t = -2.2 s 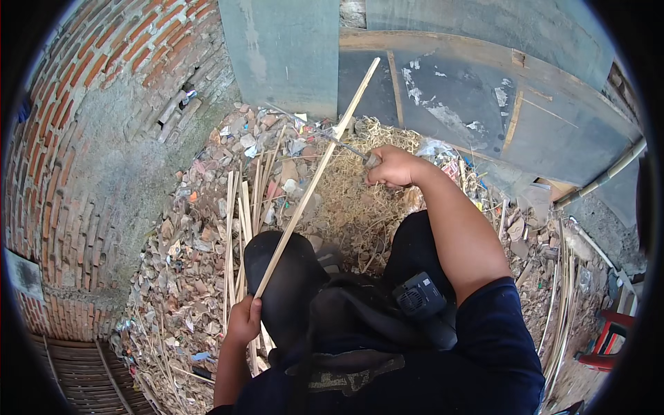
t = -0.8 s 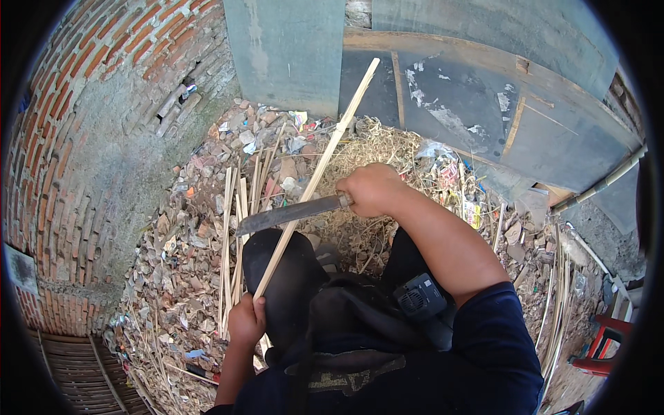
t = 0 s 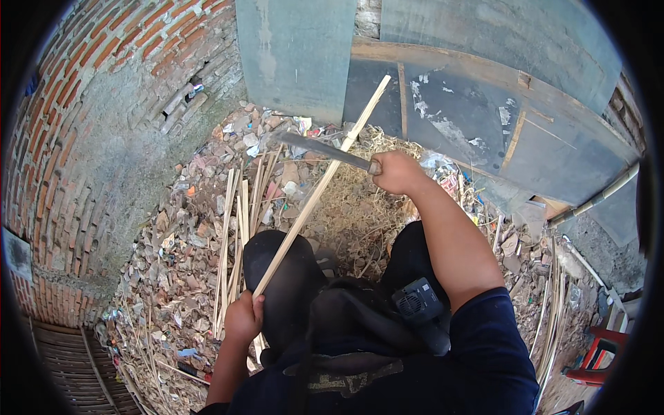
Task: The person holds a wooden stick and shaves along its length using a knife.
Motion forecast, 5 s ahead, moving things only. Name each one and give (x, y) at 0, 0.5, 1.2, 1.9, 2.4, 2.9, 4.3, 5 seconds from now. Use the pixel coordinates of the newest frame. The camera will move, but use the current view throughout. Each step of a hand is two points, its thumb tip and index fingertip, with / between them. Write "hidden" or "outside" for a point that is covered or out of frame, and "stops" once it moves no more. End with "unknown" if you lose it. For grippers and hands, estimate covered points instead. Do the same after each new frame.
long pale bamboo stick: (319, 190) (326, 194) (318, 187) (319, 188) (305, 191) (308, 194) (316, 183) (314, 184)
large machete knife: (337, 155) (354, 143) (309, 202) (345, 145) (314, 186) (313, 198) (320, 151) (296, 211)
left hand: (262, 296)/(252, 304) (263, 293)/(254, 301) (261, 296)/(251, 303) (259, 297)/(248, 304) (252, 305)/(251, 316) (258, 304)/(250, 312) stops
right hand: (377, 181)/(373, 170) (394, 168)/(391, 159) (367, 195)/(359, 189) (384, 176)/(382, 160) (372, 195)/(360, 183) (367, 201)/(357, 192) (377, 165)/(372, 153) (353, 204)/(345, 197)

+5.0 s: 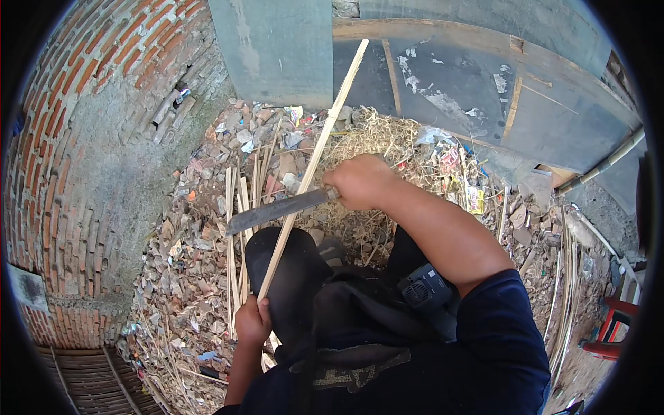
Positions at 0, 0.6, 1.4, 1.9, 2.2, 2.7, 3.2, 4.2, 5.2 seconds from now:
long pale bamboo stick: (308, 174) (320, 178) (322, 182) (314, 186) (308, 192) (308, 179) (305, 176) (306, 186) (302, 179)
large machete knife: (290, 205) (341, 117) (340, 121) (319, 157) (307, 187) (321, 127) (312, 132) (298, 200) (291, 198)
left hand: (265, 299)/(258, 307) (265, 296)/(258, 304) (268, 292)/(260, 300) (262, 302)/(254, 310) (262, 313)/(253, 319) (267, 307)/(259, 313) (263, 297)/(256, 301) stops
right hand: (349, 191)/(340, 185) (375, 155)/(377, 145) (387, 142)/(383, 133) (373, 169)/(366, 161) (368, 172)/(359, 163) (373, 141)/(371, 130) (368, 148)/(365, 134) (356, 191)/(347, 182) (352, 173)/(345, 165)

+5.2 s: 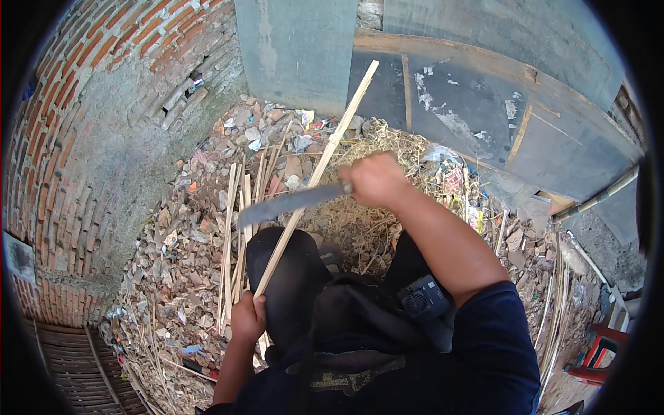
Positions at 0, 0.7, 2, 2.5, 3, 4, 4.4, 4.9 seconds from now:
long pale bamboo stick: (313, 183) (316, 187) (325, 185) (319, 185) (324, 190) (319, 186) (319, 182) (327, 188)
large machete knife: (302, 199) (315, 202) (342, 141) (319, 179) (342, 145) (343, 143) (331, 161) (352, 146)
right hand: (364, 183)/(358, 174) (373, 198)/(361, 187) (388, 163)/(384, 154) (374, 190)/(365, 179) (387, 173)/(383, 162) (381, 174)/(381, 165) (382, 183)/(373, 173) (391, 175)/(390, 168)

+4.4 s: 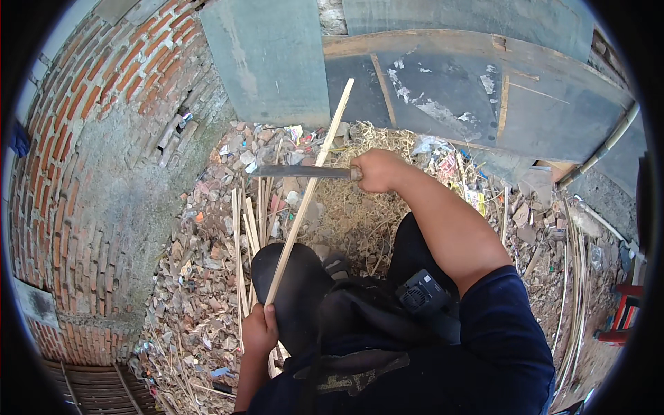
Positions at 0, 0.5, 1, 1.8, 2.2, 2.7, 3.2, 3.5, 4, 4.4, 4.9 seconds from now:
large machete knife: (314, 172) (334, 153) (320, 166) (322, 145) (298, 230) (314, 143) (290, 238) (325, 148) (315, 167) (318, 159) (317, 159)
right hand: (367, 184)/(358, 176) (377, 174)/(375, 167) (371, 177)/(363, 169) (357, 185)/(364, 178) (353, 214)/(341, 209) (359, 176)/(356, 169) (346, 216)/(334, 210) (370, 161)/(364, 155) (364, 180)/(357, 170) (370, 171)/(363, 162) (365, 179)/(360, 167)

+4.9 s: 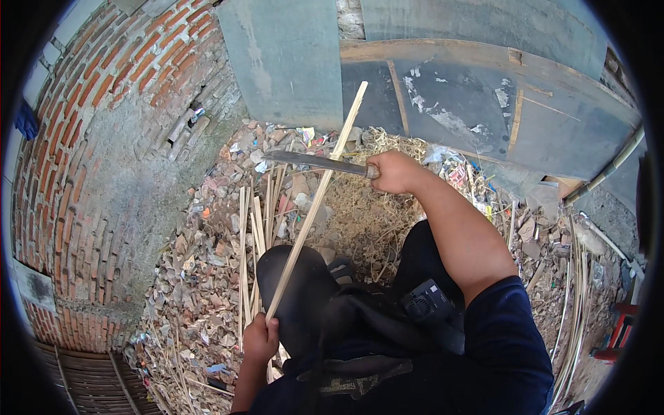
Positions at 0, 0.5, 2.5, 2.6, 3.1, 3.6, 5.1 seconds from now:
large machete knife: (328, 164) (334, 160) (328, 162) (321, 164) (328, 161) (306, 214) (307, 213)
right hand: (376, 186)/(371, 174) (383, 176)/(376, 165) (376, 174)/(370, 163) (374, 177)/(368, 166) (372, 177)/(366, 165) (362, 198)/(351, 189) (365, 202)/(355, 193)

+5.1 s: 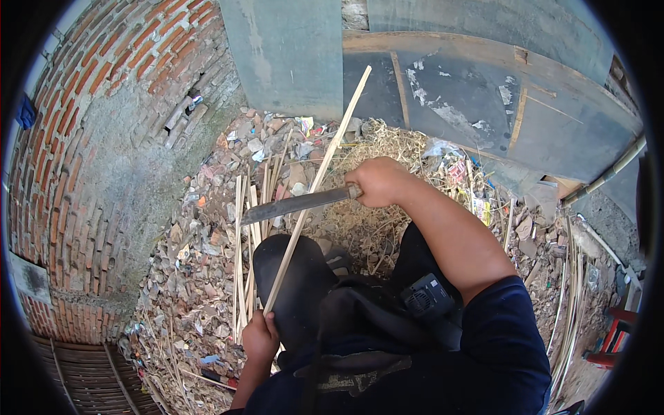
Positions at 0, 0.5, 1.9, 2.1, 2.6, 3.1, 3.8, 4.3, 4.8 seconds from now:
large machete knife: (308, 201) (315, 168) (309, 208) (335, 147) (312, 199) (332, 143) (326, 153) (319, 164) (365, 114)
left hand: (270, 312)/(265, 318) (271, 310)/(266, 318) (269, 319)/(263, 320) (271, 317)/(265, 318) (272, 318)/(268, 325) (271, 321)/(270, 330) (270, 320)/(272, 334) stops
right hand: (368, 193)/(358, 183) (373, 182)/(366, 173) (369, 196)/(359, 189) (381, 173)/(376, 165) (368, 195)/(358, 185) (378, 170)/(374, 158) (374, 172)/(369, 161) (373, 180)/(368, 171) (397, 153)/(395, 143)

